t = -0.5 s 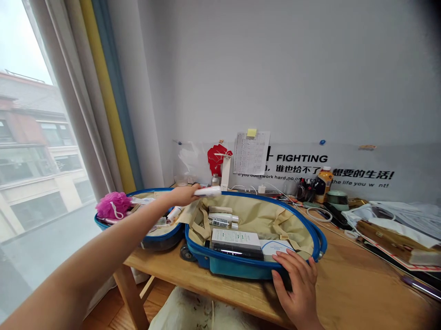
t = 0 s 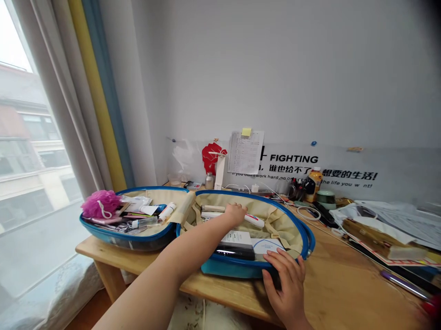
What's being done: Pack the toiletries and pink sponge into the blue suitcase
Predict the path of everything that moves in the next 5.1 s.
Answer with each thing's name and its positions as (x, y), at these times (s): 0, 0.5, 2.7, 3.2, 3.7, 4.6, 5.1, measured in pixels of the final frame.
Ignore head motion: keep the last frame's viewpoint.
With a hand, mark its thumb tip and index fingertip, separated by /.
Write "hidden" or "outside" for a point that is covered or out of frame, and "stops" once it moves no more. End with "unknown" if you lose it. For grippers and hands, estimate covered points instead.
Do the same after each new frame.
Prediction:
small white tube: hidden hidden (238, 201) (247, 218) stops
left hand: (246, 220)/(244, 212) (252, 221)/(249, 217) (233, 207)/(232, 200) (243, 222)/(241, 215) (243, 226)/(241, 221) (172, 208)/(167, 207) (175, 205)/(171, 202)

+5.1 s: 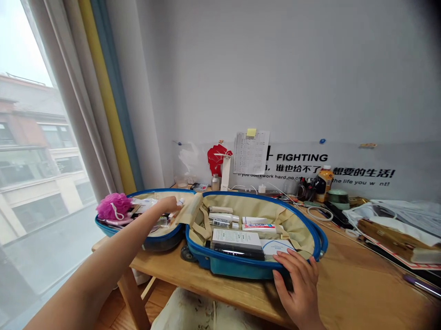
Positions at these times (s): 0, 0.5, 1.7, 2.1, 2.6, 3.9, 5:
white bottle: (176, 208) (220, 222) (216, 227) stops
slim cream tube: hidden hidden (172, 216) (187, 189) (239, 215) hidden hidden
blue bottle: (164, 210) (164, 210) (164, 210) (164, 210) (164, 210) hidden (231, 213)
left hand: (183, 207)/(179, 204) (218, 227)/(219, 220) (181, 206)/(177, 202) (191, 198)/(188, 193) (240, 217)/(237, 213) (201, 194)/(199, 190) (231, 217)/(233, 207)

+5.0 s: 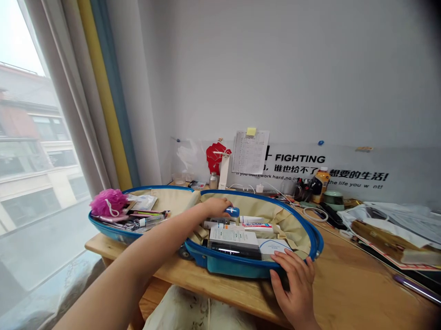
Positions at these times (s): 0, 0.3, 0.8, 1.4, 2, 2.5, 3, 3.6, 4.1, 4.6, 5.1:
blue bottle: (229, 212) (236, 220) stops
clear bottle with silver cap: (151, 220) (151, 220) (151, 220) (151, 220) (156, 208) (218, 218) stops
left hand: (229, 216)/(231, 206) (237, 224)/(239, 215) (230, 199)/(229, 194) (163, 214)/(159, 213) (157, 212)/(157, 207) (214, 215)/(219, 211) (220, 222)/(219, 216) (185, 191)/(190, 191) (164, 221)/(159, 220) (166, 212)/(163, 209) (172, 213)/(169, 209)

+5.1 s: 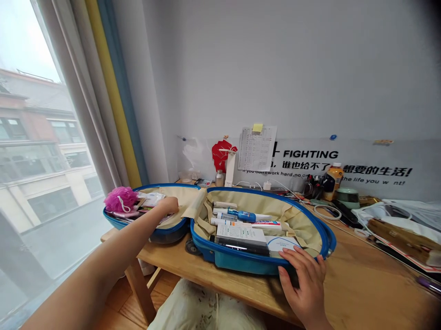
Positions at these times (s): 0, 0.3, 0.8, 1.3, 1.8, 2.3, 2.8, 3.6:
small metal clip: (176, 208) (179, 194) (230, 204) (232, 207) stops
left hand: (180, 210)/(177, 206) (184, 197)/(180, 194) (233, 207)/(231, 204) (231, 214)/(229, 209) (232, 217)/(230, 210) (233, 202)/(234, 198) (171, 200)/(169, 197) (157, 194)/(155, 197)

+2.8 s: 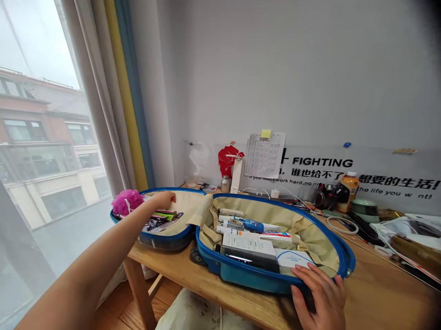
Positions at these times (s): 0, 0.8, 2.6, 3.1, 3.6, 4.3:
pink and green toothbrush: (164, 214) (163, 212) (244, 237) stops
left hand: (177, 205)/(175, 202) (162, 199)/(161, 201) unknown

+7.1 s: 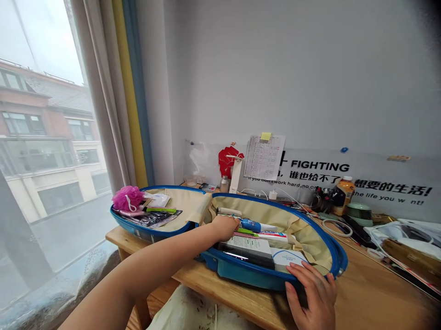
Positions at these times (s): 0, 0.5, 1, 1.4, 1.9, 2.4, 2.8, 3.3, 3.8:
pink and green toothbrush: (162, 210) (162, 210) (162, 210) (162, 210) (171, 205) (171, 216) (172, 215) (216, 192) (241, 227)
left hand: (232, 234)/(236, 229) (213, 200)/(211, 196) (164, 211)/(163, 207) (163, 211)/(162, 206) (167, 208)/(165, 203) (182, 203)/(181, 199) (175, 219)/(172, 216) (215, 197)/(211, 192) (238, 229)/(238, 222)

